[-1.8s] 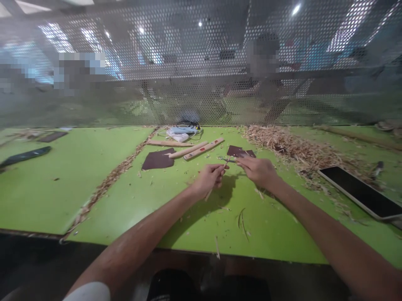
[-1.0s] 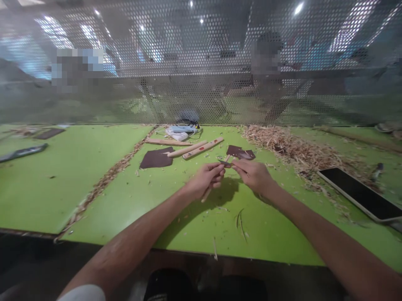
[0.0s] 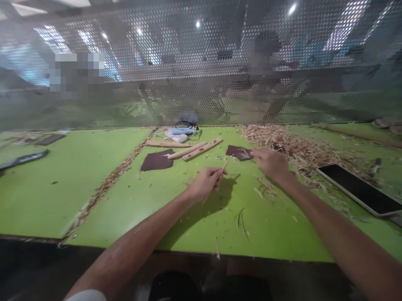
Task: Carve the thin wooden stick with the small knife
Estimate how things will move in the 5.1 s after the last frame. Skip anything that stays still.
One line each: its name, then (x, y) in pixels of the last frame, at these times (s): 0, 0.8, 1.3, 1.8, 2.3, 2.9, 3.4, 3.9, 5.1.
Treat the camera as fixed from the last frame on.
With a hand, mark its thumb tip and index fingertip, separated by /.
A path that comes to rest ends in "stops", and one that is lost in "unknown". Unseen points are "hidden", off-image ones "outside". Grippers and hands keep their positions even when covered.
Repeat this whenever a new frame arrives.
small carving knife: (251, 154) (248, 156) (230, 166) (237, 160) (227, 169) (233, 162) (259, 150) hidden (228, 168)
left hand: (225, 168)/(226, 175) (231, 170)/(230, 177) (229, 167)/(226, 175) (230, 168)/(229, 173) stops
right hand: (253, 152)/(247, 154) (249, 154)/(240, 154) (232, 167)/(224, 165) (240, 160)/(232, 159) (231, 169)/(225, 168) (237, 163)/(231, 163) (257, 150)/(250, 152) unknown

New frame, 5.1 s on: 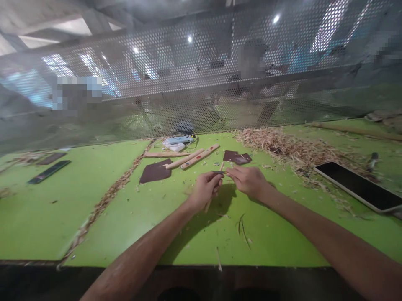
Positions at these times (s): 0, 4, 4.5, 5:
small carving knife: (226, 173) (246, 154) (227, 171) (227, 170)
right hand: (229, 173)/(224, 172) (245, 156)/(238, 155) (229, 173)/(221, 169) (230, 170)/(224, 168)

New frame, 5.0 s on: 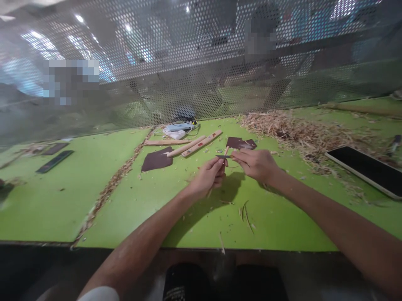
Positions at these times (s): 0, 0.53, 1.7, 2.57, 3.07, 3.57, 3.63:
small carving knife: (231, 157) (231, 156) (231, 157) (240, 151) (240, 151) (233, 158) (232, 157)
right hand: (235, 157)/(228, 155) (234, 155)/(228, 155) (233, 159)/(226, 156) (241, 151)/(234, 151) (239, 154)/(230, 153) (233, 159)/(226, 159) (236, 156)/(229, 157)

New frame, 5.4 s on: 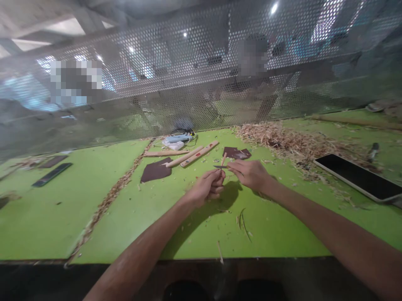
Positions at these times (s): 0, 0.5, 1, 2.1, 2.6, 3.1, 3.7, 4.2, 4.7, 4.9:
small carving knife: hidden (229, 165) (244, 151) (252, 146) (227, 166) (229, 165) (228, 165) (237, 154) (232, 159) (243, 150)

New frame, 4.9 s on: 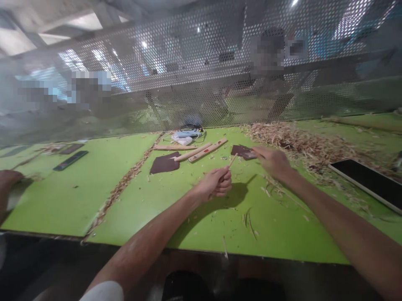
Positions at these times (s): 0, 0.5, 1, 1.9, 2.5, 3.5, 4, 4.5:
thin wooden stick: (224, 176) (222, 178) (222, 169) (215, 167) (215, 162) (223, 161) (222, 163) (219, 166)
small carving knife: (252, 150) (238, 160) (258, 146) (228, 151) (235, 151) (231, 157) (255, 137) (230, 156)
left hand: (229, 165)/(223, 179) (229, 165)/(224, 179) (222, 161)/(226, 169) (222, 158)/(224, 162) (221, 157)/(226, 162) (225, 161)/(223, 170) stops
right hand: (252, 151)/(245, 151) (239, 162)/(233, 160) (256, 148)/(252, 148) (227, 153)/(221, 151) (234, 154)/(227, 150) (232, 159)/(228, 157) (253, 140)/(249, 136) (232, 158)/(227, 157)

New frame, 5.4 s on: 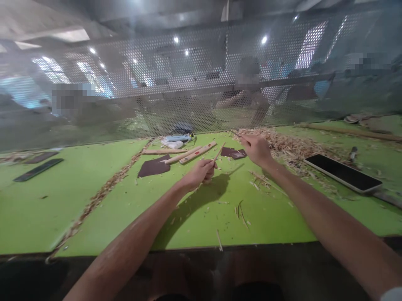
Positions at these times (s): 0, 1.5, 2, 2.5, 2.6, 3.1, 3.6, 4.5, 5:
thin wooden stick: (212, 164) (221, 162) (213, 177) (208, 173) (208, 172) (206, 174) (208, 174) (207, 173) (209, 176)
small carving knife: (242, 137) (232, 140) (226, 145) (219, 156) (219, 156) (220, 155) (222, 151) (221, 156) (231, 146)
left hand: (214, 161)/(215, 168) (222, 163)/(226, 164) (220, 158)/(222, 164) (216, 158)/(214, 164) (215, 158)/(213, 164) (213, 160)/(213, 164) (215, 159)/(215, 165) (214, 160)/(215, 164) (216, 161)/(218, 167)
right hand: (240, 140)/(236, 139) (228, 139)/(229, 146) (221, 147)/(221, 153) (219, 156)/(218, 156) (218, 156)/(220, 156) (219, 154)/(221, 157) (223, 151)/(221, 157) (221, 155)/(222, 159) (232, 145)/(232, 152)

